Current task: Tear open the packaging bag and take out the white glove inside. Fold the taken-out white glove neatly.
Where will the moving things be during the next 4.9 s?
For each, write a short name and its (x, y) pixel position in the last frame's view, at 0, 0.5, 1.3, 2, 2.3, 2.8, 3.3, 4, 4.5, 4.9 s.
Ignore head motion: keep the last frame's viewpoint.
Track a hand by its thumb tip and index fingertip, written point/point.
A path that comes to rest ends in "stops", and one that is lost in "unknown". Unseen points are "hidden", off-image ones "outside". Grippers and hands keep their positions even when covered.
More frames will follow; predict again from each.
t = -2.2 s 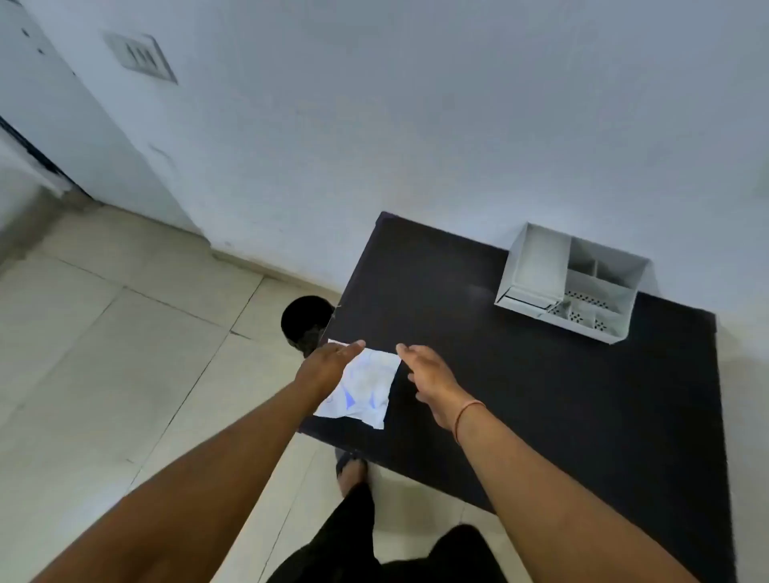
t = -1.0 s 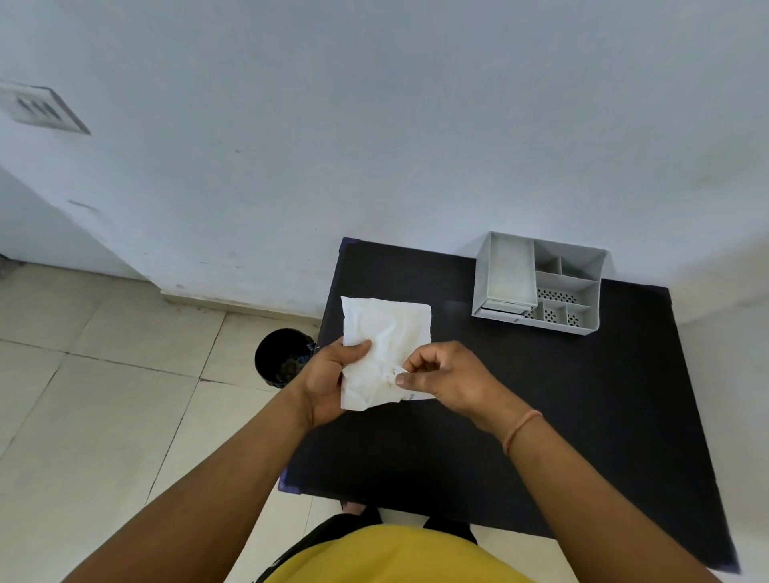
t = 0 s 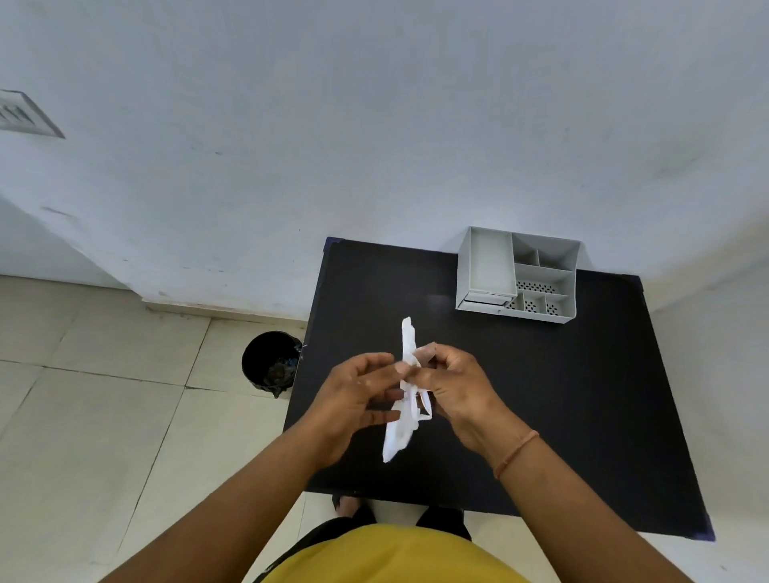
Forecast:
white packaging bag with blue print: (406, 394) (401, 424) (397, 399) (377, 407) (378, 411) (379, 404) (374, 397) (363, 411) stops
white glove: hidden hidden hidden hidden hidden hidden (446, 400) (479, 375) (512, 383) (575, 384)
left hand: (405, 363)/(399, 360) (394, 375)/(412, 383) (396, 383)/(403, 398) (359, 392)/(375, 383) (358, 401)/(371, 392) (347, 362)/(360, 374) (331, 367)/(335, 370) (390, 331)/(374, 333) (499, 351)/(514, 355) (552, 369)/(559, 369)
right hand: (400, 371)/(405, 367) (413, 401)/(418, 373) (390, 397)/(375, 401) (424, 412)/(411, 410) (432, 411)/(414, 420) (418, 403)/(398, 403) (434, 396)/(428, 387) (513, 356)/(496, 341) (590, 358)/(566, 360) (632, 415)/(624, 338)

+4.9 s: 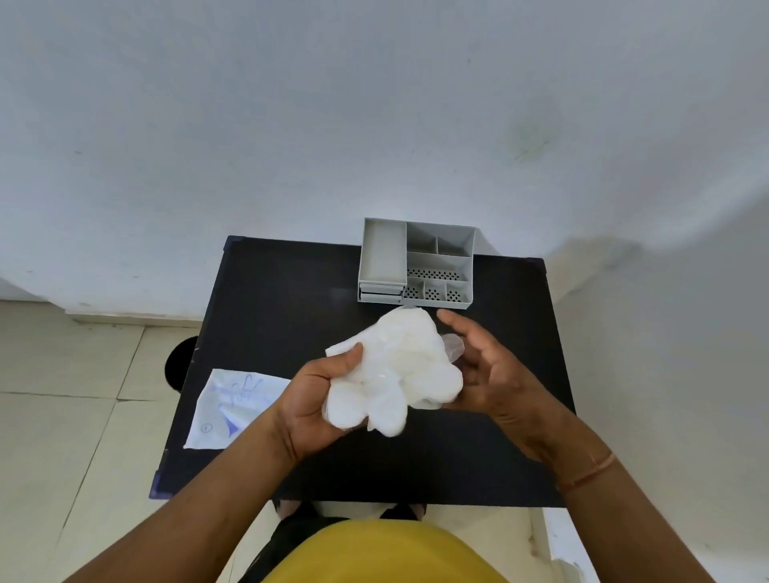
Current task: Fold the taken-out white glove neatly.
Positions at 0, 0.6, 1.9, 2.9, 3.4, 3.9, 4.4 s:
white glove: (394, 369) (437, 395) (451, 376) (462, 407) (466, 397) (476, 396) (476, 393)
left hand: (372, 355)/(395, 355) (413, 376)/(435, 373) (424, 338)/(449, 342) (454, 401)/(451, 385) (452, 401)/(455, 373) (450, 395)/(456, 381) (424, 447)/(457, 402)
right hand: (435, 396)/(438, 320) (501, 382)/(480, 340) (480, 358)/(466, 339) (480, 399)/(462, 385) (492, 384)/(474, 363) (478, 384)/(468, 355) (482, 382)/(470, 359)

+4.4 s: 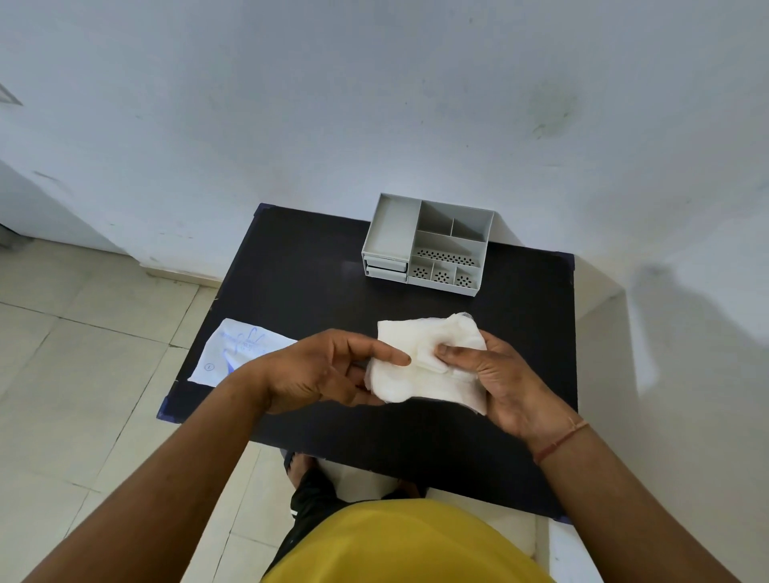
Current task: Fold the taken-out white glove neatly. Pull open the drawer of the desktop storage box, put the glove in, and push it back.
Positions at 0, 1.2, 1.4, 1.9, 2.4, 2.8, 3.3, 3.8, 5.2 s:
white glove: (428, 361) (406, 381) (406, 375) (407, 410) (421, 356) (407, 362) (410, 338) (400, 314) (389, 297)
gray storage box drawer: (386, 263) (386, 263) (386, 263) (386, 263) (386, 263) (386, 263) (386, 263) (386, 263) (368, 282)
left hand: (362, 402)/(401, 364) (395, 380)/(399, 361) (388, 383)/(393, 362) (394, 400)/(401, 385) (404, 353)/(416, 352) (405, 378)/(406, 353) (405, 351)/(405, 334) (354, 270)/(360, 284) (352, 308)/(357, 306)
right hand: (438, 352)/(436, 330) (417, 369)/(415, 343) (451, 377)/(434, 350) (436, 404)/(422, 382) (430, 377)/(425, 364) (433, 364)/(421, 369) (424, 349)/(421, 337) (411, 327)/(412, 318) (393, 314)/(394, 307)

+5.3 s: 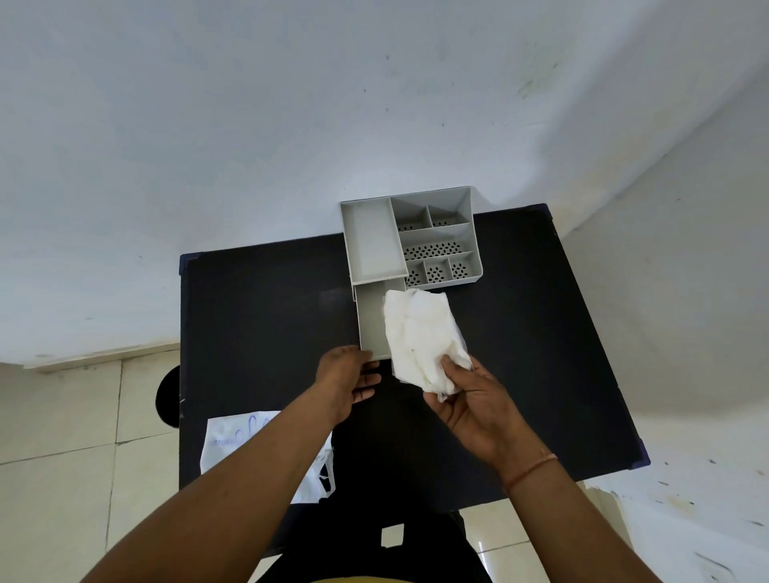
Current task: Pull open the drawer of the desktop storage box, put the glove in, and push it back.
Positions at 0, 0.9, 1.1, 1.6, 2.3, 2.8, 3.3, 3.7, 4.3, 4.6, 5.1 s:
white glove: (424, 340) (426, 340) (423, 333) (407, 325) (387, 323) (385, 314) (384, 313) (379, 308) (372, 304) (372, 312) (386, 311)
left hand: (367, 355)/(367, 349) (372, 360)/(372, 358) (367, 357)/(365, 360) (405, 339)/(397, 335) (379, 338)/(368, 328) (368, 335)/(370, 318) (383, 376)/(374, 351) (372, 365)/(382, 351) (378, 362)/(394, 339) (373, 369)/(383, 351) (369, 349)/(372, 338)
right hand: (441, 360)/(431, 347) (442, 359)/(433, 346) (438, 352)/(430, 338) (425, 340)/(419, 326) (404, 331)/(403, 329) (403, 332)/(410, 319) (394, 354)/(385, 316) (380, 327)/(375, 310) (375, 320)/(365, 298) (378, 324)/(364, 294) (424, 342)/(411, 316)

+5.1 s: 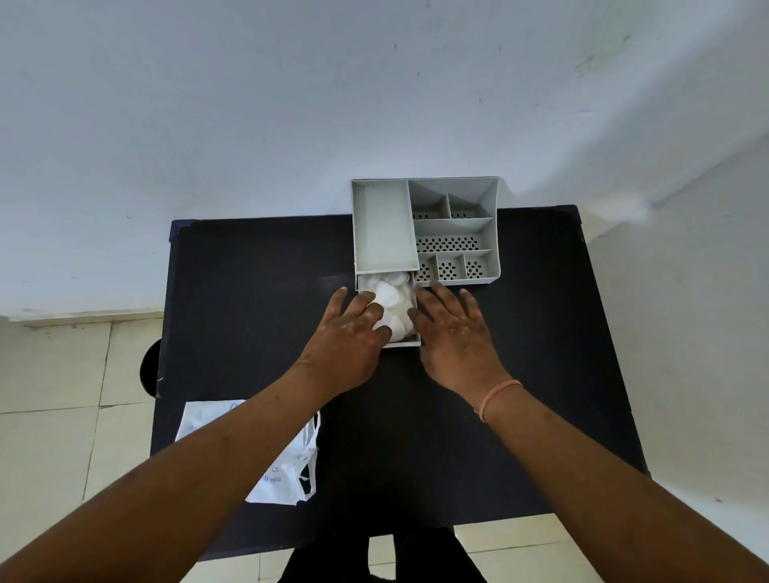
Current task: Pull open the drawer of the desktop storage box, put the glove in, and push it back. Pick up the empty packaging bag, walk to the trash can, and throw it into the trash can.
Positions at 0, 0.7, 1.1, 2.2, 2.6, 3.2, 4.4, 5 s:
white packaging bag with blue print: (250, 452) (250, 452) (250, 452) (250, 452) (250, 452) (241, 494) outside outside
gray storage box drawer: (389, 311) (392, 304) (392, 297) (384, 278) stops
left hand: (367, 347)/(371, 335) (372, 337)/(372, 294) (371, 321)/(370, 299) (339, 294)/(344, 287) (242, 387)/(236, 379) (228, 490)/(210, 463) outside outside
right hand: (428, 346)/(417, 316) (425, 339)/(410, 299) (413, 322)/(409, 301) (402, 295)/(399, 282) (313, 384)/(318, 372) (217, 489)/(204, 493) outside outside

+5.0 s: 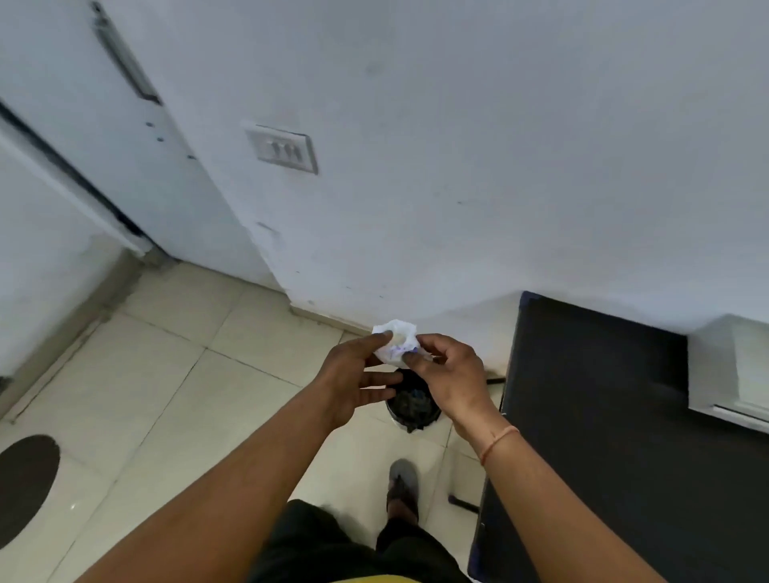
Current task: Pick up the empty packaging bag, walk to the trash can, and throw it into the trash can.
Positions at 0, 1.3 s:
white packaging bag with blue print: (395, 343) (405, 373)
left hand: (392, 335)/(395, 346) (398, 360)/(395, 363)
right hand: (409, 351)/(409, 344) (429, 372)/(427, 381)

